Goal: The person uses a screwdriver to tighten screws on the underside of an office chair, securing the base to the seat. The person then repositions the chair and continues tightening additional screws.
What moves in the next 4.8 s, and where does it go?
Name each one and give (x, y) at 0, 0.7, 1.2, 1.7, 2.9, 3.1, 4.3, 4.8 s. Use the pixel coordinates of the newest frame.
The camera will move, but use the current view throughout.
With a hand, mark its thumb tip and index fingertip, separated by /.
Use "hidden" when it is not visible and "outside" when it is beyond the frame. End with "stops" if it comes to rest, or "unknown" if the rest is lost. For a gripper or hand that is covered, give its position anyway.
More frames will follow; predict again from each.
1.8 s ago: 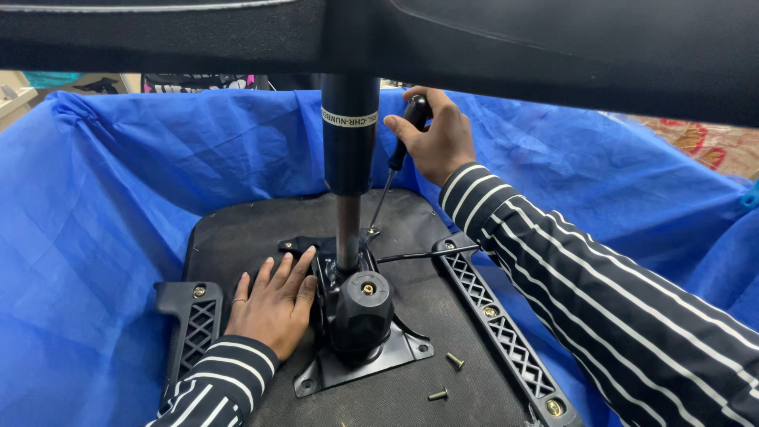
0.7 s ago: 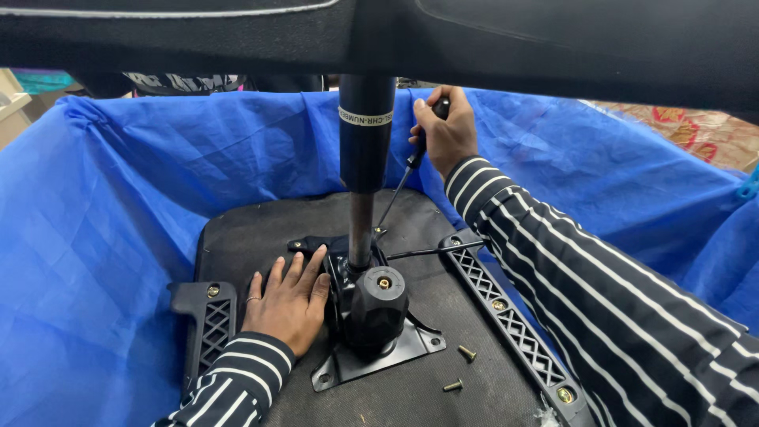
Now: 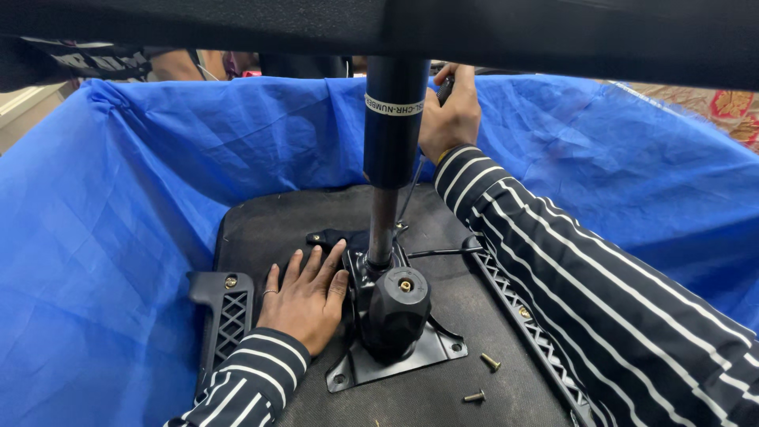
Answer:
black-handled screwdriver: (425, 154) (424, 152) (423, 150) (423, 155) (428, 130) (424, 138) stops
right hand: (420, 82)/(437, 80) (392, 73)/(388, 69) (422, 63)/(416, 74) (419, 82)/(449, 71) (413, 75)/(417, 69) (421, 77)/(431, 74) (423, 90)/(436, 73) (423, 89)/(436, 81)

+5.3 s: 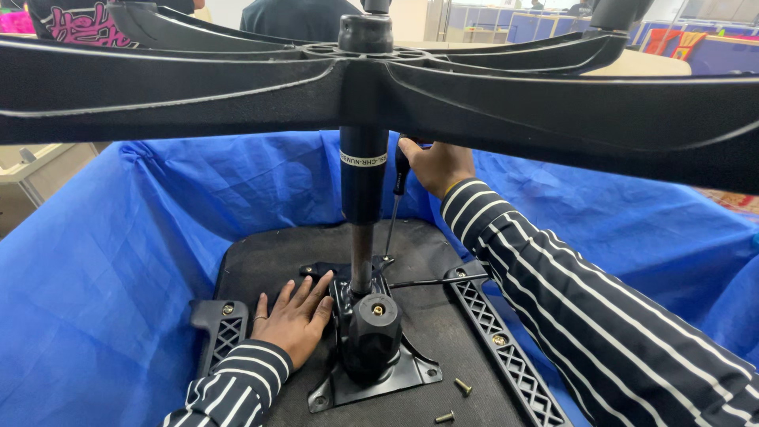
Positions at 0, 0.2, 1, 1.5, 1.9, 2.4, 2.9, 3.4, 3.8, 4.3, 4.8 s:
right hand: (397, 141)/(407, 133) (392, 147)/(406, 131) (397, 141)/(416, 122) (394, 141)/(416, 127) (401, 139)/(418, 141) (391, 135)/(406, 121) (402, 143)/(428, 145) (419, 149)/(424, 133) (417, 147)/(426, 131) (405, 146)/(416, 126) (400, 138)/(408, 124)

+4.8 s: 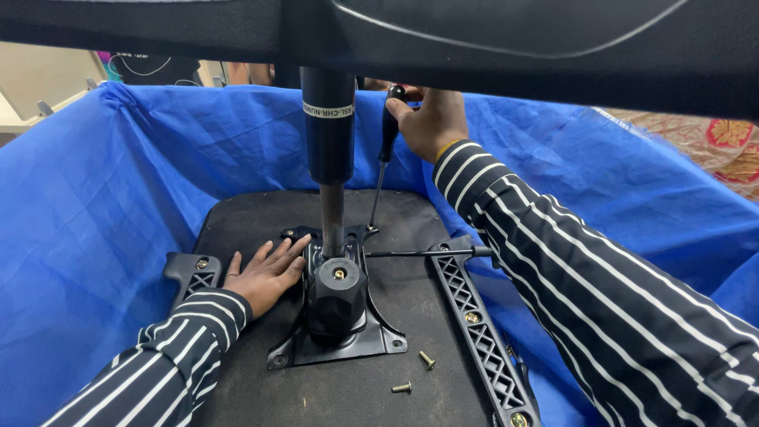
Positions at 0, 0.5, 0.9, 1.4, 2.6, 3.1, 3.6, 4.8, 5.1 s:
black-handled screwdriver: (385, 154) (389, 154) (387, 154) (393, 152) (396, 208) hidden hidden hidden hidden
right hand: (384, 98)/(394, 84) (384, 97)/(403, 83) (382, 102)/(399, 86) (400, 100)/(407, 84) (384, 222)/(396, 216) (374, 225)/(379, 215) (374, 229)/(373, 223) (364, 226)/(374, 219) (373, 227)/(379, 218)

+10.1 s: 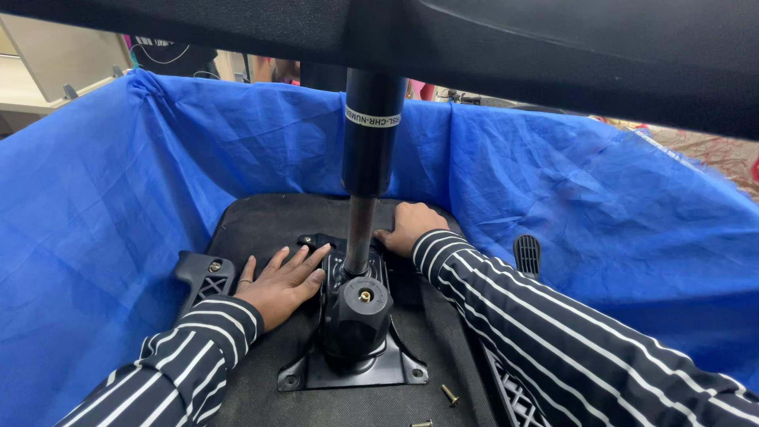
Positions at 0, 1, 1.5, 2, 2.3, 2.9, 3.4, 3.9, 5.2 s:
right hand: (380, 235)/(404, 229) (390, 238)/(398, 229) (395, 239)/(396, 228) (393, 238)/(398, 227) (386, 237)/(390, 226) (393, 241)/(388, 237) (381, 240)/(395, 233) (392, 238)/(397, 226) (392, 235)/(397, 224)

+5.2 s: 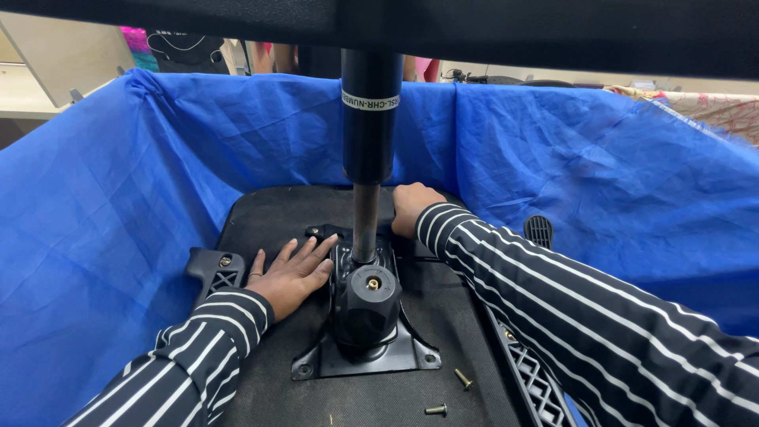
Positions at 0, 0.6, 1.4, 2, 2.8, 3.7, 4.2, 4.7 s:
black-handled screwdriver: hidden hidden hidden hidden hidden (492, 314) (485, 273) (300, 169)
brass screw: hidden hidden hidden hidden hidden (460, 350) (412, 376) (412, 376)
left hand: (328, 267)/(332, 240) (327, 267)/(331, 240) (328, 267)/(332, 241) (328, 267)/(332, 240) (331, 267)/(332, 242) (331, 259)/(333, 233) (322, 282)/(320, 239) (317, 286)/(313, 239)
right hand: (400, 222)/(405, 211) (392, 224)/(405, 220) (401, 229)/(394, 223) (393, 224)/(405, 211) (401, 219)/(396, 218) (463, 336)/(473, 331) (485, 210)/(497, 198) (320, 195)/(334, 127)

